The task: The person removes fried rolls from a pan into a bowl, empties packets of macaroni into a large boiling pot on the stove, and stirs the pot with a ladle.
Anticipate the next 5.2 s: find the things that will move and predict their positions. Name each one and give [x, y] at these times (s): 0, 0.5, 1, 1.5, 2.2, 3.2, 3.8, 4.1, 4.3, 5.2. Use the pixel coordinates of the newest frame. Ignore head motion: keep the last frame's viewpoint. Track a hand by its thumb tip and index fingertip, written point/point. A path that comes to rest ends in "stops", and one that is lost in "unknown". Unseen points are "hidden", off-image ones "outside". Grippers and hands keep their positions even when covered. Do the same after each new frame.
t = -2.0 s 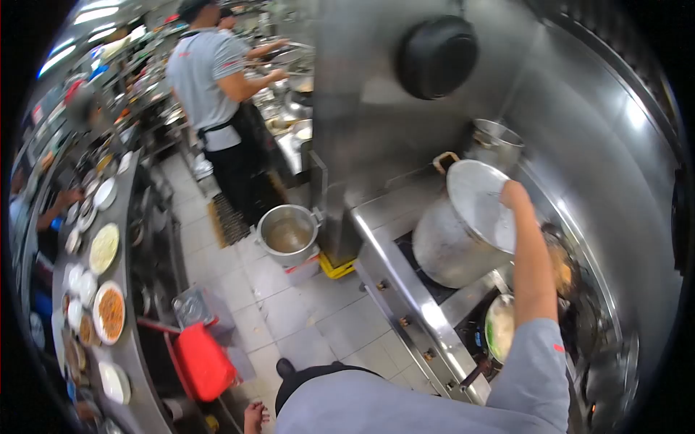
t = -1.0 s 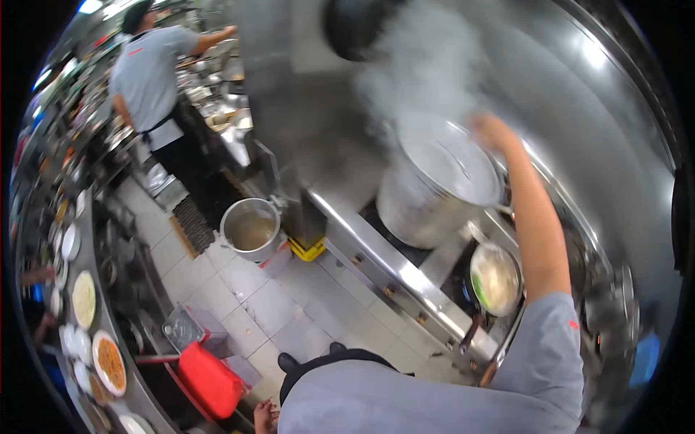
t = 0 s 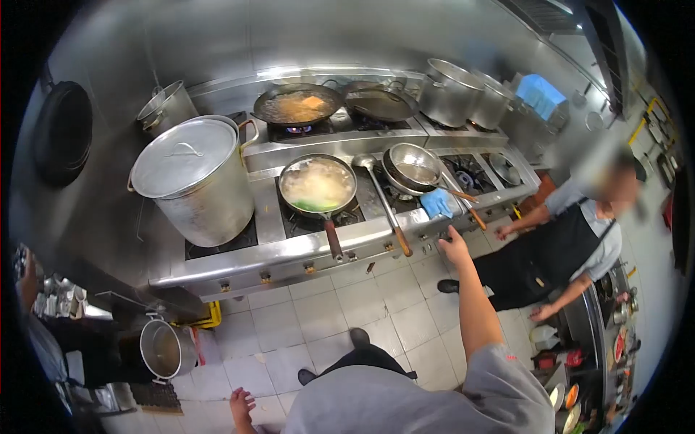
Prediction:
large round aluminium pot lid: [185, 156] [185, 156] [185, 156] [185, 156] [194, 141] [149, 202] [161, 400] [177, 403] [174, 394] [174, 425]
small blue cloth: [437, 203] [432, 204] [441, 210] [326, 153] [205, 134] [159, 180] [156, 395] [173, 409] [169, 399] [172, 430]
left hand: [242, 389]/[242, 386] outside [319, 428]/[315, 428] [278, 424]/[275, 421] outside outside outside outside outside outside
right hand: [440, 239]/[450, 223] [424, 205]/[424, 200] [443, 206]/[447, 204] [348, 139]/[335, 130] [191, 137]/[189, 124] [155, 181]/[140, 178] [149, 389]/[141, 391] [166, 398]/[163, 400] [166, 389]/[162, 390] [162, 423]/[162, 425]

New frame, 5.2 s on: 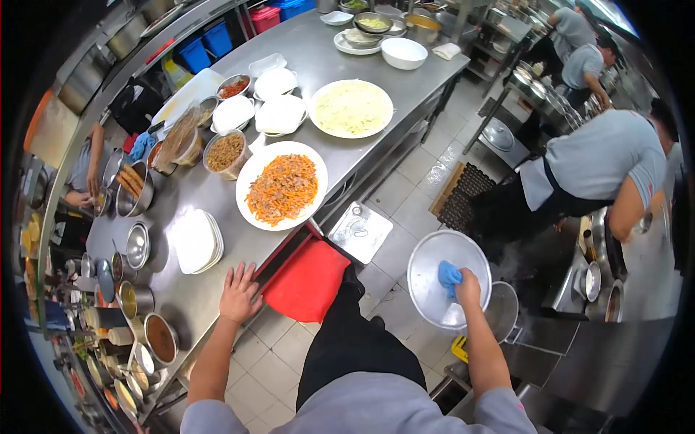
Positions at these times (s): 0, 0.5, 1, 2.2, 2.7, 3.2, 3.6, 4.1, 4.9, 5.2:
large round aluminium pot lid: [448, 279] [379, 236] [364, 224] [366, 234] [366, 234] [366, 234] [366, 234] hidden hidden hidden
small blue cloth: [448, 276] [377, 235] [360, 225] [371, 420] outside outside outside outside outside outside
left hand: [261, 293]/[256, 284] [258, 294]/[255, 283] [259, 295]/[256, 284] [259, 308]/[257, 300] unknown
right hand: [463, 275]/[461, 269] [386, 232]/[383, 226] [368, 223]/[367, 218] [378, 424]/[387, 425] unknown

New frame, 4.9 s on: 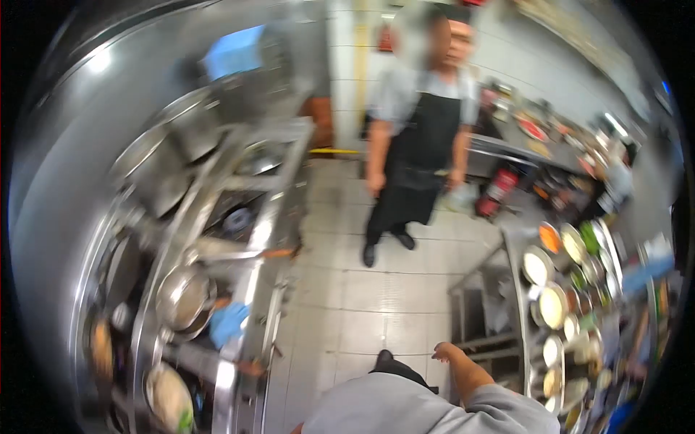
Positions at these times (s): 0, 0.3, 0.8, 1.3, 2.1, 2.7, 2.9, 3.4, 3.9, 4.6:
left hand: [311, 413]/[317, 411] [335, 362]/[335, 363] [387, 276]/[388, 281] [440, 215]/[438, 218] [495, 195]/[492, 197] [559, 202]/[558, 204] [574, 208]/[572, 210] unknown
right hand: [429, 356]/[432, 354] [450, 359]/[449, 356] [452, 298]/[449, 294] [485, 198]/[481, 198] [540, 181]/[538, 181] [576, 206]/[574, 208] [580, 216]/[578, 218] unknown

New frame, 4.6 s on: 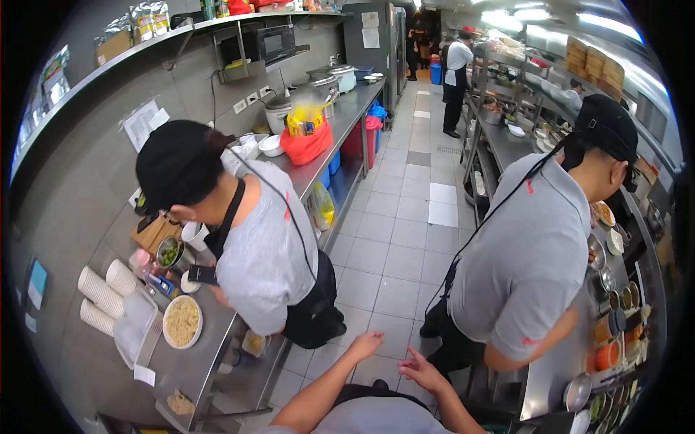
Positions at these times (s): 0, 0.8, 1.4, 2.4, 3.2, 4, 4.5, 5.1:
yellow macaroni packet: [296, 119] [296, 119] [296, 119] [296, 117] [296, 117] [281, 91] [303, 88] [374, 83]
yellow macaroni packet: [315, 116] [315, 116] [315, 116] [315, 116] [310, 119] [302, 94] [306, 75] [315, 75]
left hand: [383, 336]/[380, 332] [314, 154]/[306, 148] [315, 154]/[312, 152] [300, 123]/[287, 122] [295, 121]/[291, 123] [266, 93]/[269, 97] [296, 79]/[298, 84] [388, 71]/[392, 78]
right hand: [403, 367]/[407, 349] [435, 226]/[433, 226] [423, 178]/[427, 178] [326, 118]/[325, 107] [309, 121]/[306, 116] [301, 89]/[304, 84] [307, 61]/[305, 60] [309, 63]/[301, 62]

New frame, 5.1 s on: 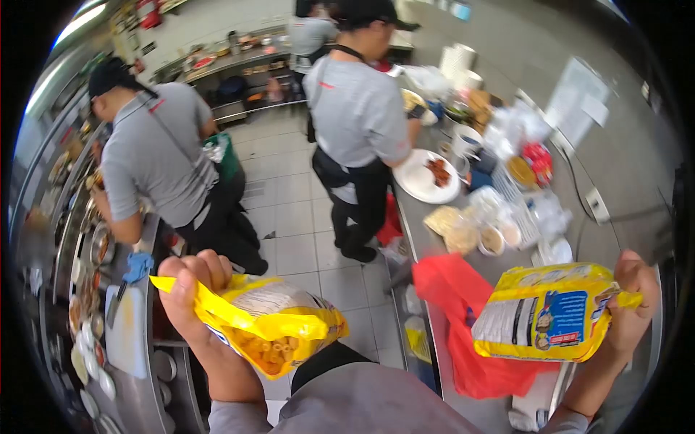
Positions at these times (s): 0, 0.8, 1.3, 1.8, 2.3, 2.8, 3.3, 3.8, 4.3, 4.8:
yellow macaroni packet: [271, 323] [212, 166] [242, 84] [252, 58] [215, 52] [202, 58] [185, 65] [164, 75] [137, 86] [118, 105]
yellow macaroni packet: [546, 312] [229, 83] [254, 39] [287, 32] [259, 45] [221, 49] [191, 60] [170, 72] [140, 91] [115, 114]
left hand: [181, 271]/[191, 288] [197, 158]/[195, 170] [231, 77]/[230, 82] [234, 47]/[234, 49] [204, 49]/[203, 53] [192, 57]/[191, 62] [176, 68]/[178, 70] [157, 80]/[159, 80] [133, 88]/[135, 88] [115, 109]/[117, 108]
right hand: [600, 302]/[621, 297] [227, 56]/[242, 55] [253, 18]/[264, 21] [285, 15]/[293, 16] [263, 36]/[267, 33] [219, 43]/[223, 40] [189, 55]/[193, 52] [167, 67]/[170, 64] [137, 87]/[138, 84] [110, 111]/[111, 108]

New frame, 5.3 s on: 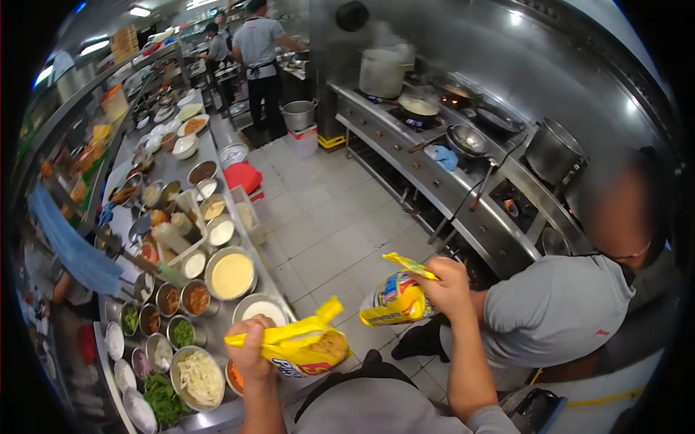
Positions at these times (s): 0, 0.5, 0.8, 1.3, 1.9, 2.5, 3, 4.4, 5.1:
yellow macaroni packet: [304, 347] [347, 270] [353, 232] [323, 146] [330, 99] [322, 73] [319, 72] [340, 82] [338, 90]
yellow macaroni packet: [400, 298] [456, 250] [457, 227] [429, 163] [419, 130] [393, 107] [350, 75] [304, 51] [304, 73]
left hand: [259, 325]/[258, 340] [306, 250]/[303, 266] [317, 211]/[313, 226] [298, 128]/[293, 138] [311, 80]/[308, 84] [310, 60]/[306, 65] [317, 63]/[313, 65] [344, 79]/[339, 81] [343, 84]/[340, 86]
right hand: [414, 274]/[433, 276] [463, 227]/[478, 233] [467, 205]/[480, 211] [445, 152]/[455, 157] [430, 123]/[437, 127] [407, 101]/[412, 102] [358, 70]/[362, 70] [304, 53]/[316, 46] [308, 73]/[315, 69]

